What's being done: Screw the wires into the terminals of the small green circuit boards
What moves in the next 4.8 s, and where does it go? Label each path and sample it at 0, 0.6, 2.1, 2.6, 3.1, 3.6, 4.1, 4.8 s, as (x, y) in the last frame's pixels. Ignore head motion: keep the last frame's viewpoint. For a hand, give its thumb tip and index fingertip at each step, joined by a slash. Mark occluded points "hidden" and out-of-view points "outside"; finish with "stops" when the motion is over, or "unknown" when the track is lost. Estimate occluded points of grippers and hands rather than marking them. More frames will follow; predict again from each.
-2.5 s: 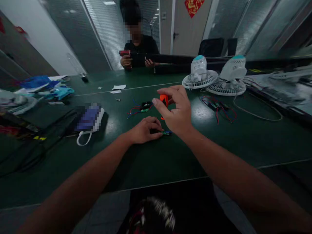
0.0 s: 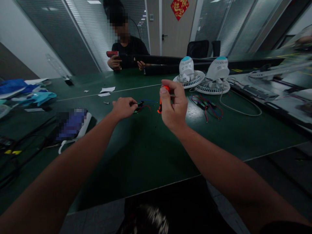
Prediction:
orange and black screwdriver: (161, 106) (161, 107) (149, 118) (152, 117) (156, 116) (154, 117) (156, 117) (161, 110)
right hand: (165, 89)/(162, 83) (162, 91)/(160, 86) (136, 106)/(137, 108) (137, 106)/(139, 109) (137, 108)/(140, 111) (136, 107)/(139, 112) (137, 108)/(140, 111) (145, 106)/(146, 108)

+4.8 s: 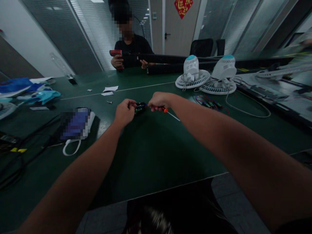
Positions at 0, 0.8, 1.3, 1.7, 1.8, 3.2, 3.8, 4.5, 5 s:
orange and black screwdriver: (166, 110) hidden hidden (168, 116) (172, 114) (156, 114) (157, 114) (157, 117) (155, 117)
small green circuit board with wires: hidden hidden (195, 113) (153, 130) (153, 130) (160, 135) stops
left hand: (134, 107)/(137, 104) (158, 124)/(157, 122) (155, 119)/(156, 118) (144, 116)/(147, 119) (145, 121)/(146, 121) (155, 138)/(156, 136) stops

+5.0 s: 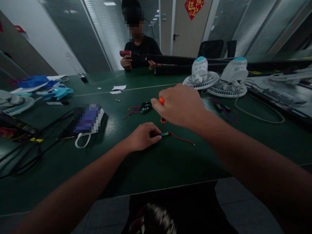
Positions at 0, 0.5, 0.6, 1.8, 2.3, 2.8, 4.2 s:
right hand: (154, 98)/(162, 103) (151, 105)/(160, 101) (152, 105)/(162, 102) (152, 109)/(159, 107) (153, 108)/(156, 106) (156, 107)/(161, 107) (153, 106)/(158, 105)

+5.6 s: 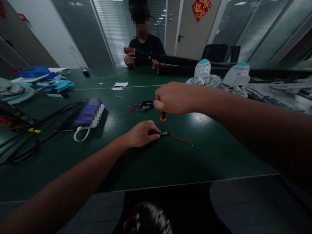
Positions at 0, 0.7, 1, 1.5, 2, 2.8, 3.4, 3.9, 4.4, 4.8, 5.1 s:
right hand: (155, 104)/(160, 105) (154, 107)/(160, 107) (148, 101)/(155, 102) (153, 105)/(157, 104) (155, 106)/(159, 106) (156, 106)/(159, 104) (148, 102)/(156, 102) (154, 105)/(157, 103) (154, 106)/(156, 104) (155, 102)/(157, 101) (157, 104)/(157, 101)

